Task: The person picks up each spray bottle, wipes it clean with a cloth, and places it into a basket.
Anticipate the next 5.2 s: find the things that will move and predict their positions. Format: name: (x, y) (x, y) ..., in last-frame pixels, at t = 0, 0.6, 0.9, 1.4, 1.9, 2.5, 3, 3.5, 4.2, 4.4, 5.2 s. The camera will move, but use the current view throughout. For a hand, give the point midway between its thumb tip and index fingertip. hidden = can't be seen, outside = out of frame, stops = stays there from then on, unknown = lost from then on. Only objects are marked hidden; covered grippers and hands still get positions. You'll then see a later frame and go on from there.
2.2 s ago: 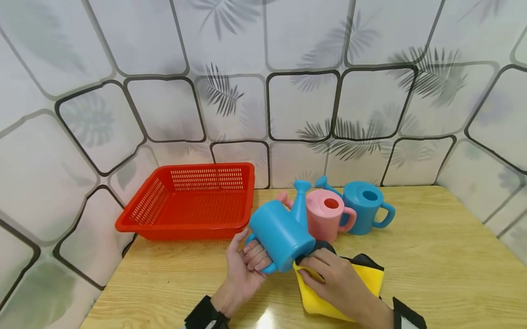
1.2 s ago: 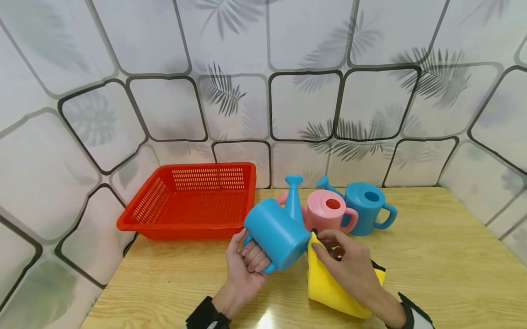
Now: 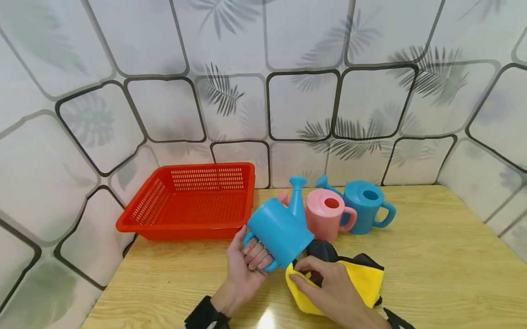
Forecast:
blue watering can: (280, 231) (291, 234) (288, 236) (298, 255) (298, 240) (298, 244) (301, 256) (294, 245) (293, 247) (293, 249) (297, 257)
yellow and black cloth: (344, 279) (372, 250) (383, 236) (375, 258) (373, 262) (373, 262) (380, 264) (380, 267) (380, 266) (380, 267) (367, 271)
left hand: (245, 239) (267, 255) (264, 257) (281, 267) (281, 267) (281, 270) (281, 273) (278, 265) (275, 264) (274, 266) (276, 274)
right hand: (292, 273) (382, 184) (351, 194) (299, 240) (292, 269) (293, 273) (305, 253) (306, 270) (308, 275) (311, 270) (312, 246)

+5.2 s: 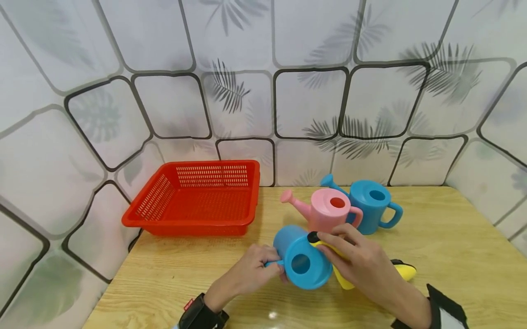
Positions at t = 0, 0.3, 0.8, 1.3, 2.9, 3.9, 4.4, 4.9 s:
yellow and black cloth: (375, 272) (375, 274) (380, 276) (384, 274) (393, 218) (372, 250) (370, 253) (370, 254)
left hand: (281, 273) (278, 272) (279, 267) (281, 265) (285, 286) stops
right hand: (318, 246) (319, 248) (324, 262) (319, 283) (353, 170) (297, 280) (297, 296) (297, 292)

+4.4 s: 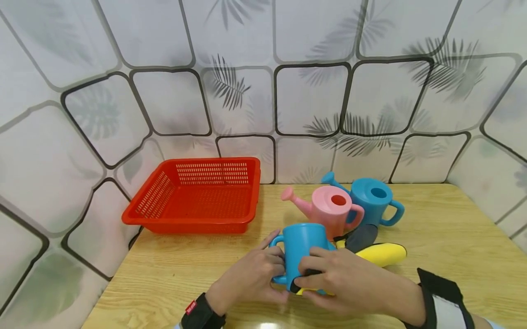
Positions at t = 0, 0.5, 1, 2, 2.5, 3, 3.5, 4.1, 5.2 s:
blue watering can: (306, 252) (304, 253) (313, 266) (314, 265) (310, 258) (304, 250) (305, 251) (306, 256) (309, 266)
yellow and black cloth: (372, 252) (372, 253) (385, 252) (354, 264) (388, 258) (378, 253) (377, 255) (385, 257) (353, 267)
right hand: (298, 295) (298, 291) (304, 258) (316, 234) (314, 249) (316, 279) (320, 289) (320, 268) (324, 242)

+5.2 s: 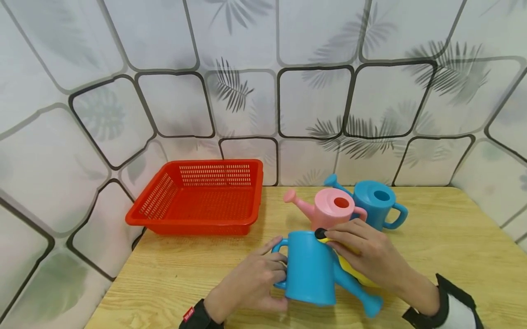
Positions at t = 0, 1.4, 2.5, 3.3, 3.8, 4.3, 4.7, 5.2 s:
blue watering can: (311, 268) (301, 258) (307, 269) (306, 256) (301, 245) (301, 249) (303, 251) (307, 258)
yellow and black cloth: (356, 270) (381, 260) (355, 275) (384, 261) (384, 259) (384, 259) (385, 258) (355, 268)
left hand: (286, 292) (276, 285) (280, 292) (281, 279) (277, 269) (276, 271) (277, 273) (280, 280)
right hand: (327, 244) (325, 296) (330, 252) (325, 255) (324, 276) (325, 278) (327, 266) (330, 240)

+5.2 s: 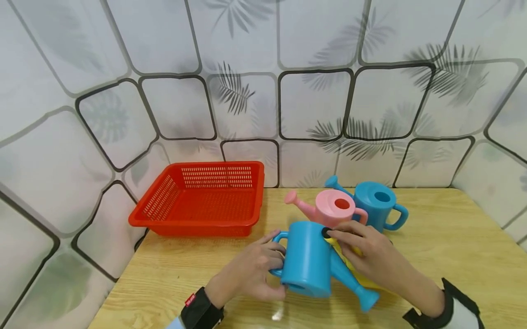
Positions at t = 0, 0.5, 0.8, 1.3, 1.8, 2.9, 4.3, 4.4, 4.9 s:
blue watering can: (308, 259) (306, 256) (303, 255) (298, 253) (296, 252) (303, 259) (178, 182) (173, 184) (177, 196)
yellow and black cloth: (356, 268) (364, 273) (358, 270) (368, 253) (370, 253) (375, 255) (385, 276) stops
left hand: (281, 280) (279, 278) (278, 276) (272, 273) (270, 273) (276, 278) (175, 199) (171, 199) (169, 205)
right hand: (330, 240) (335, 241) (336, 250) (343, 272) (357, 284) (344, 278) (382, 285) stops

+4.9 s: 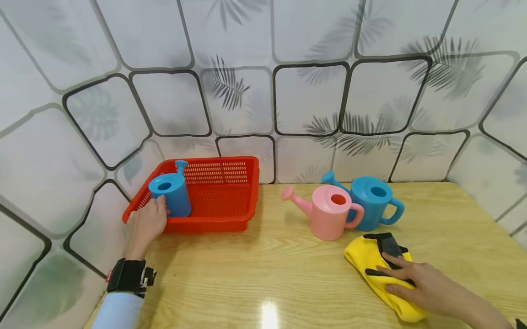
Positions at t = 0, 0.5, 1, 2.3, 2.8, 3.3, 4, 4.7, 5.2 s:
yellow and black cloth: (382, 271) (382, 271) (382, 271) (375, 265) (356, 243) (337, 264) (360, 263) (359, 262) (358, 272)
pink watering can: (330, 212) (330, 212) (330, 212) (297, 249) (293, 245) (296, 257) (297, 239) (297, 242) (299, 263)
right hand: (379, 280) (379, 280) (380, 281) (387, 249) (342, 195) (291, 228) (291, 281) (291, 289) (292, 257)

